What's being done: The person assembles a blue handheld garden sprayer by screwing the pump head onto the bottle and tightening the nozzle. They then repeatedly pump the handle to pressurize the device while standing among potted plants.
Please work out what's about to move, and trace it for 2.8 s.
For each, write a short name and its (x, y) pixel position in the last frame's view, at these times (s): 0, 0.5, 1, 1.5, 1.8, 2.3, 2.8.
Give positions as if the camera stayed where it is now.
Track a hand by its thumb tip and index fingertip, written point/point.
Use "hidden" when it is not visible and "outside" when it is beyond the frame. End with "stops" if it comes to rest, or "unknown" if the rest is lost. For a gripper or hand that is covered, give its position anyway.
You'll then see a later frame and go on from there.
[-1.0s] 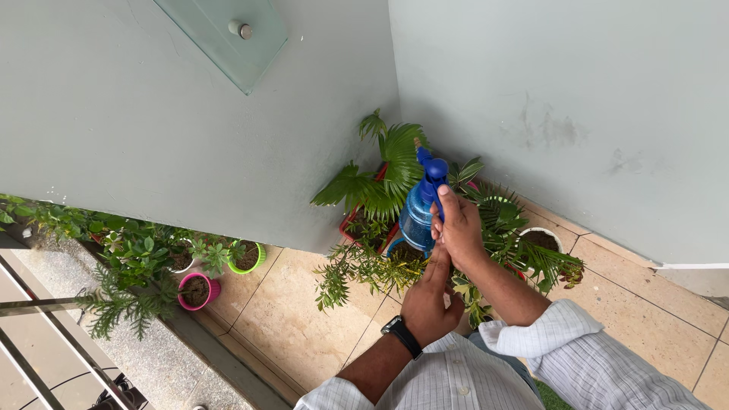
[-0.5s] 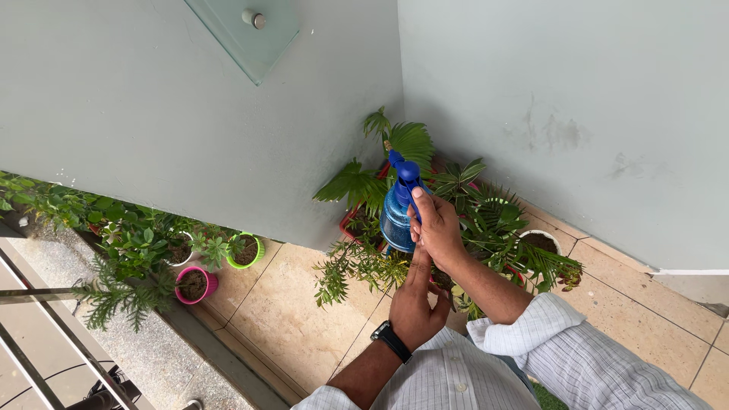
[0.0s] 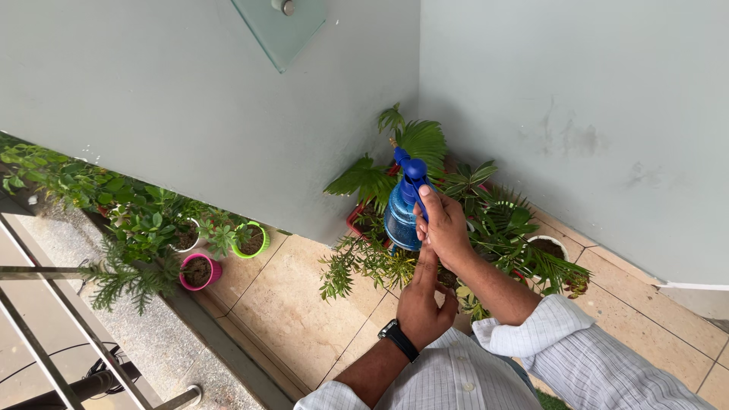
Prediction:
blue handheld garden sprayer: (407, 206) (397, 207) (399, 203) (405, 209) (404, 215) (405, 229) (423, 245)
left hand: (447, 293)/(427, 241) (444, 288)/(421, 239) (441, 287)/(421, 237) (442, 296)/(426, 244) (437, 300)/(423, 250) (440, 314)/(425, 264) (458, 327)/(446, 280)
right hand: (425, 189)/(418, 215) (417, 187)/(411, 214) (422, 184)/(414, 212) (429, 196)/(421, 220) (428, 206)/(419, 228) (429, 221)/(419, 240) (449, 236)/(439, 257)

